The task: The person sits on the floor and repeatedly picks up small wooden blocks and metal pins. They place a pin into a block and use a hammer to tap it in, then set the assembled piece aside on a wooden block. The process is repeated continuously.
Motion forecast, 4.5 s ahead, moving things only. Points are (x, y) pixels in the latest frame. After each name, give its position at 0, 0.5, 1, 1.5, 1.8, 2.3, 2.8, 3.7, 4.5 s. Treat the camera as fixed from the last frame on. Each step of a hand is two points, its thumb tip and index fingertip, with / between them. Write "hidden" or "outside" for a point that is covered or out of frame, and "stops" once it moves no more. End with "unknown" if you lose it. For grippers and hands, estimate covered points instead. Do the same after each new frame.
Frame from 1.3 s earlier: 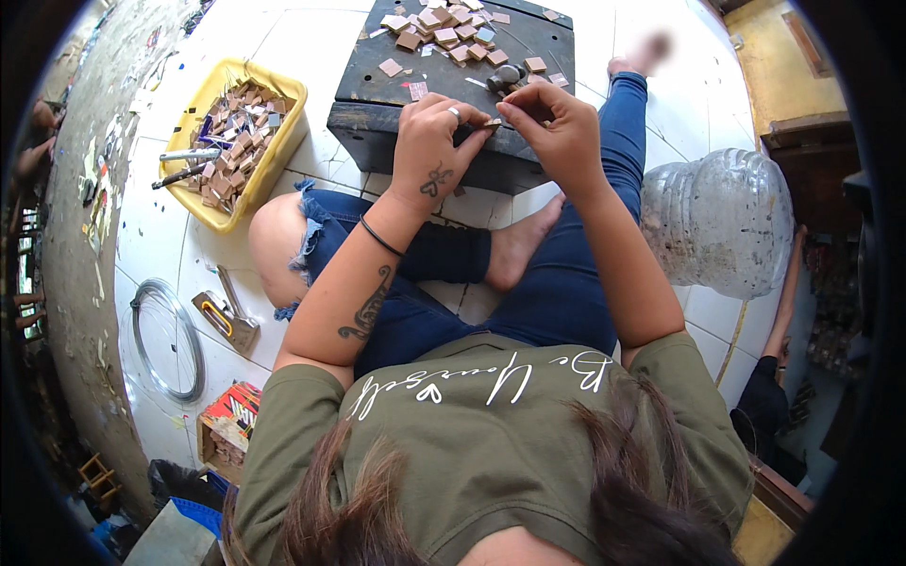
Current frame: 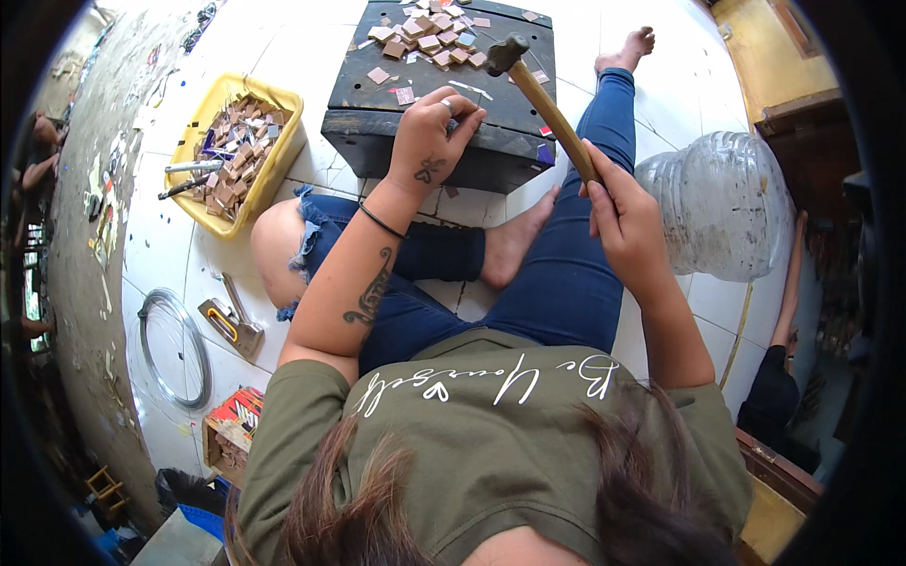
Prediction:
wooden-handled hammer: (548, 110) (533, 128) (538, 125) (541, 120) (546, 109) (527, 40) (517, 32) (536, 47) (536, 47)
small wooden block: hidden hidden hidden hidden hidden hidden hidden (459, 101) (474, 128)
left hand: (479, 113)/(472, 118) (481, 118)/(471, 120) (479, 119)/(470, 120) (479, 121)/(470, 121) (479, 121)/(470, 121) (275, 128)/(275, 125) (278, 116)/(267, 100) (453, 105)/(454, 92) (471, 137)/(464, 128)
right hand: (590, 194)/(583, 146) (593, 199)/(582, 150) (597, 197)/(586, 155) (600, 192)/(589, 147) (595, 176)/(587, 136) (547, 70)/(547, 50) (535, 61)/(535, 59) (522, 96)/(519, 88) (484, 116)/(485, 110)

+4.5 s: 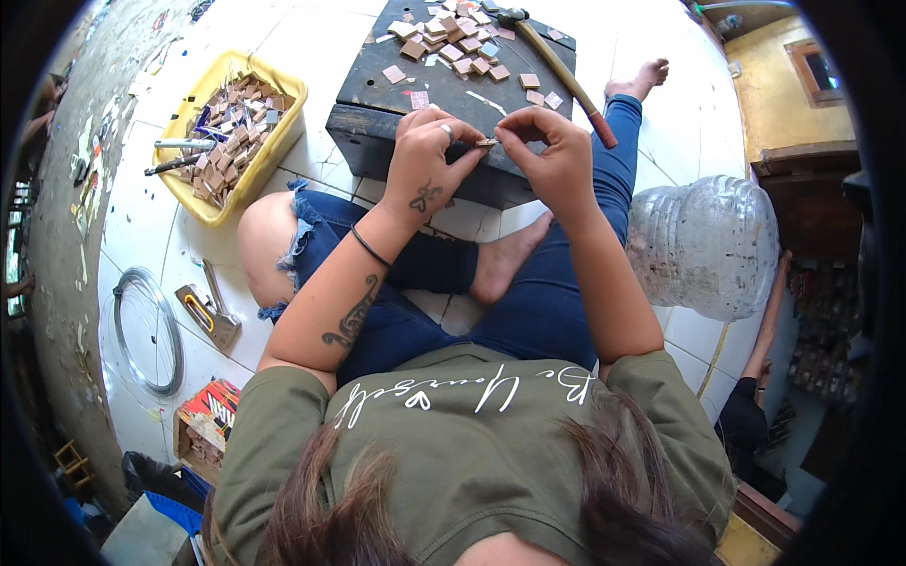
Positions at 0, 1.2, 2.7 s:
wooden-handled hammer: (558, 68) (554, 60) (550, 138)
right hand: (499, 133)/(501, 127) (570, 97)/(577, 71) (571, 197)/(575, 164)

